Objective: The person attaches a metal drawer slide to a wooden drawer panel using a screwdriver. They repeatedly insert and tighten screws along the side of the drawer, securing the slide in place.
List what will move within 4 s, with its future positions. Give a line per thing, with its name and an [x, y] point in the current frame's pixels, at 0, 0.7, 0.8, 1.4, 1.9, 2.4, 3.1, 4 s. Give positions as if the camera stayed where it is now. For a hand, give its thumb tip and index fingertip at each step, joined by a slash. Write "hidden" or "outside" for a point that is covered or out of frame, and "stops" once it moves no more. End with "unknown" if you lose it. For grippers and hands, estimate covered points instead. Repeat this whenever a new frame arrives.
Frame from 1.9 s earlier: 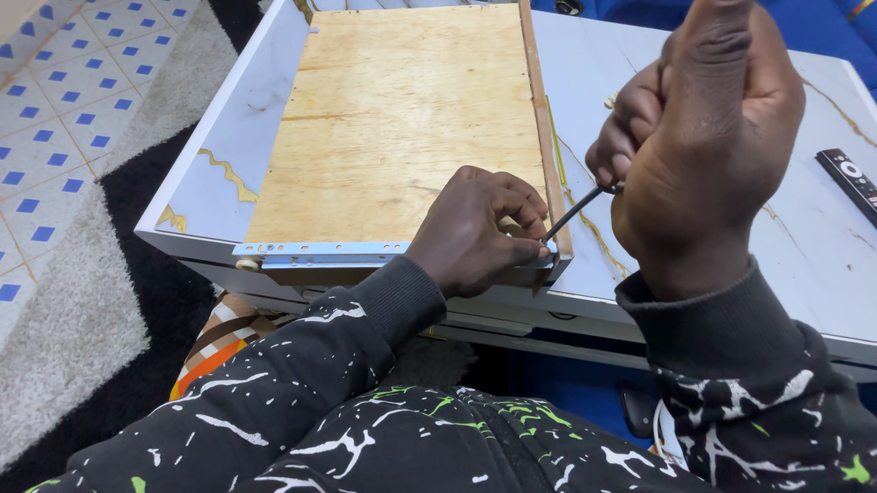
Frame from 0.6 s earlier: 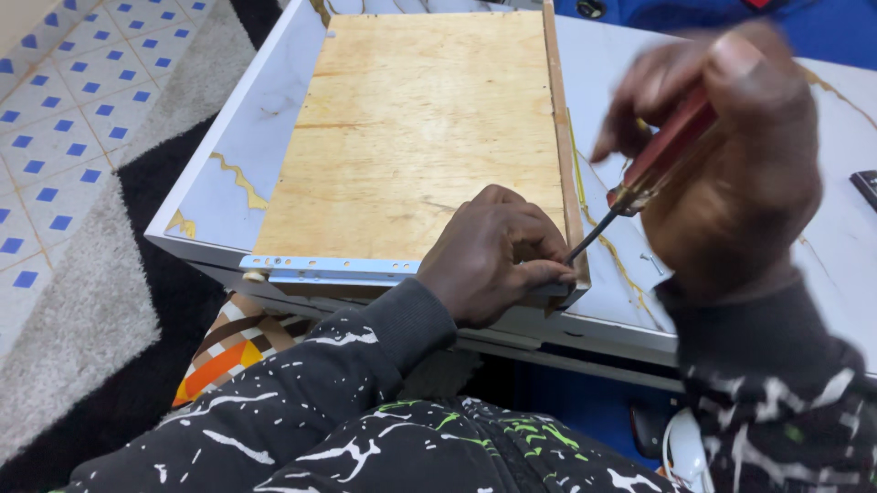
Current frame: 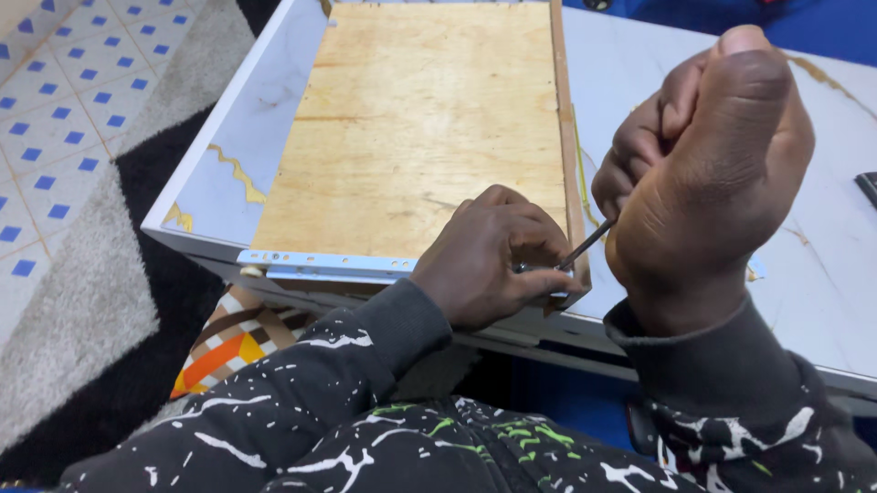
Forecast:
red-handled screwdriver: [615, 216] [590, 216] [575, 234] [589, 213] [639, 184] [626, 204] [622, 201] [611, 201]
left hand: [571, 291]/[559, 272] [557, 289]/[559, 274] [560, 283]/[558, 267] [557, 281]/[559, 272] [571, 276]/[560, 269] [569, 282]/[562, 269] stops
right hand: [763, 81]/[679, 167] [615, 56]/[621, 141] [613, 50]/[610, 146] [629, 65]/[651, 163] [706, 25]/[662, 119] [714, 20]/[695, 133] [692, 37]/[676, 156] [711, 26]/[612, 154]

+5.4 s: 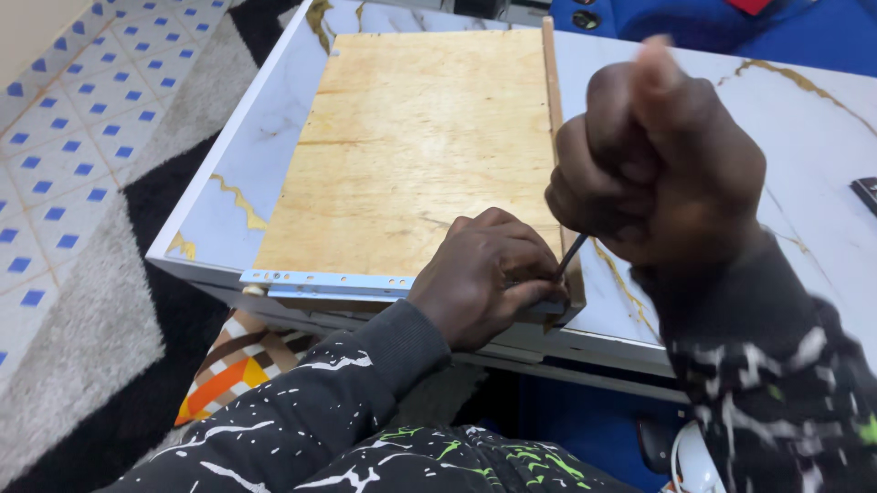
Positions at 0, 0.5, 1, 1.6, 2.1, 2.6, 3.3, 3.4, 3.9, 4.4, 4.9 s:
red-handled screwdriver: [589, 227] [598, 219] [608, 209] [596, 219] [625, 202] [591, 213] [604, 221] [600, 213] [589, 223] [605, 209] [572, 236]
left hand: [558, 297]/[551, 285] [550, 300]/[550, 280] [559, 300]/[554, 290] [565, 305]/[545, 282] [562, 298]/[549, 289] [555, 313]/[544, 288] [553, 299]/[547, 283] [551, 299]/[543, 287] [551, 314]/[545, 285] [555, 302]/[544, 289] [548, 302]/[540, 290]
right hand: [652, 51]/[642, 176] [577, 71]/[562, 181] [603, 58]/[592, 129] [664, 21]/[640, 138] [706, 14]/[674, 151] [638, 27]/[640, 133] [722, 64]/[655, 172] [669, 56]/[646, 173] [666, 58]/[649, 155] [678, 68]/[634, 151] [598, 95]/[617, 180]

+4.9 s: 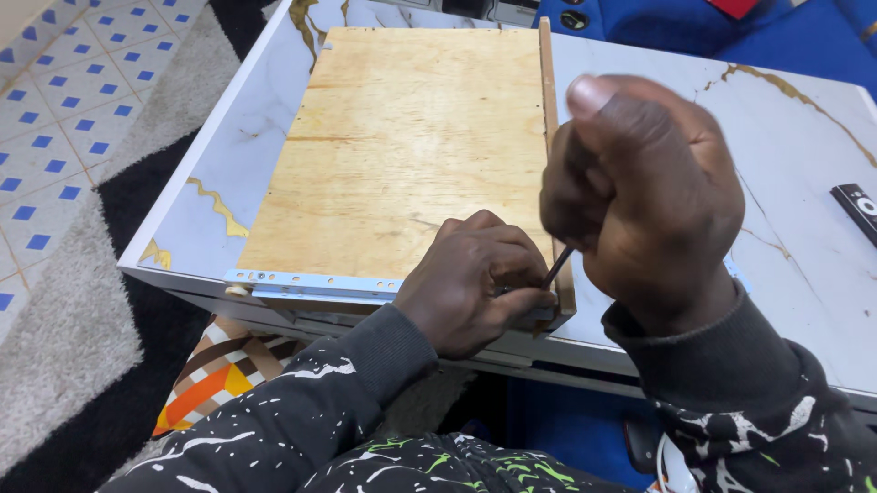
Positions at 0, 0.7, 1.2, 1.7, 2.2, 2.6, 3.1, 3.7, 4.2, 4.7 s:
red-handled screwdriver: [575, 240] [634, 210] [596, 236] [636, 218] [592, 240] [646, 231] [585, 233] [619, 242] [591, 240] [622, 240]
left hand: [545, 304]/[537, 291] [555, 302]/[541, 290] [551, 302]/[542, 287] [563, 302]/[554, 292] [553, 302]/[546, 286] [561, 301]/[542, 291] [551, 300]/[542, 288] [557, 297]/[545, 289] [551, 300]/[540, 290] [547, 319]/[537, 278]
right hand: [606, 93]/[623, 182] [700, 63]/[661, 147] [708, 57]/[654, 168] [701, 58]/[656, 117] [674, 48]/[650, 159] [802, 55]/[687, 156] [645, 30]/[631, 152] [675, 83]/[611, 176] [601, 104]/[626, 172] [678, 64]/[695, 149]

